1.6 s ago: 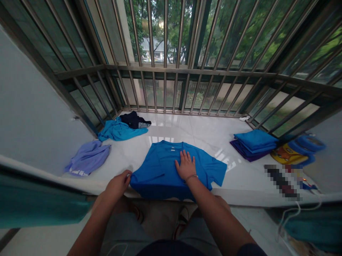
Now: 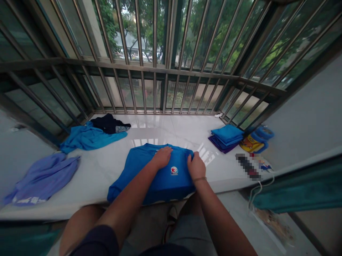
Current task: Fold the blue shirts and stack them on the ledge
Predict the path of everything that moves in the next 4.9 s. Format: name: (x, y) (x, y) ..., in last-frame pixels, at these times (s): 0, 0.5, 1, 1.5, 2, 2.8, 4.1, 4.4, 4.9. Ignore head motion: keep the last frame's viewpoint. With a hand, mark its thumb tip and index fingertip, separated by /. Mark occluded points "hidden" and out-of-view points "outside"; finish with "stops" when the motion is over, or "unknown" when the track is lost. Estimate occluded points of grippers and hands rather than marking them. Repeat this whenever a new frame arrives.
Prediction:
blue T-shirt with white logo: (158, 174) (152, 175) (152, 171) (151, 170) (151, 171) (153, 173) (154, 160) (156, 171) (156, 175)
left hand: (168, 155)/(172, 151) (174, 153)/(175, 153) (182, 149)/(180, 148) (182, 150)/(182, 149) (182, 151)/(183, 150) (169, 153)/(171, 150) (131, 130)/(127, 133) (118, 178)/(115, 182) (128, 160)/(127, 156)
right hand: (190, 156)/(191, 157) (185, 177)/(185, 172) (191, 178)/(191, 176) (188, 182)/(186, 173) (183, 182)/(182, 181) (178, 167)/(182, 157) (180, 131)/(181, 131) (193, 167)/(188, 164) (179, 154)/(176, 148)

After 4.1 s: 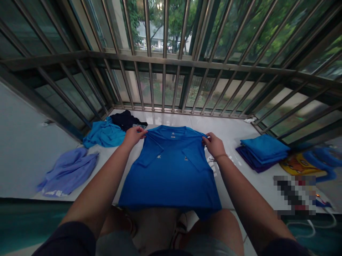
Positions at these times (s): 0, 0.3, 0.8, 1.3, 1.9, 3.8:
blue T-shirt with white logo: (171, 169) (172, 182) (172, 187) (171, 180) (170, 191) (198, 197)
left hand: (148, 132)/(144, 135) (132, 186)/(129, 188) (143, 165)/(142, 160) (145, 145)/(143, 146) (126, 198)/(129, 191) (125, 211)/(128, 200)
right hand: (203, 138)/(203, 139) (216, 185)/(209, 179) (200, 166)/(196, 158) (202, 151)/(202, 151) (207, 203)/(204, 200) (217, 188)/(218, 181)

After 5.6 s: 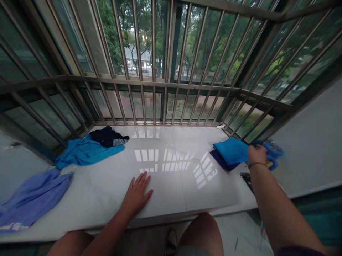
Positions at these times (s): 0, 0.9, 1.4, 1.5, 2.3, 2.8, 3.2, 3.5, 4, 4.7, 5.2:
dark navy shirt with grey print: (108, 137) (108, 137) (108, 137) (108, 137) (108, 137) (108, 137) (108, 136) (119, 139) (161, 187) (159, 198) (185, 253)
left hand: (149, 190)/(150, 177) (149, 190)/(150, 177) (150, 190)/(150, 177) (150, 190)/(150, 177) (150, 190)/(150, 176) (133, 162)/(134, 162) (119, 142)/(116, 142) (135, 148)/(138, 149) (137, 245)/(139, 246) (139, 254)/(143, 220) (126, 226)/(129, 226)

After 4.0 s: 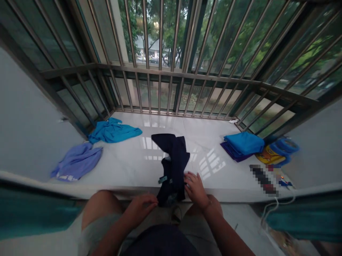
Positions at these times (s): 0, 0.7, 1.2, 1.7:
dark navy shirt with grey print: (174, 167) (174, 174) (198, 208) (173, 192)
left hand: (156, 204)/(157, 205) (156, 212)/(159, 189) (150, 187)/(152, 188) (133, 191)/(126, 192)
right hand: (186, 185)/(181, 181) (191, 194)/(184, 191) (246, 205)/(232, 203) (221, 183)/(218, 176)

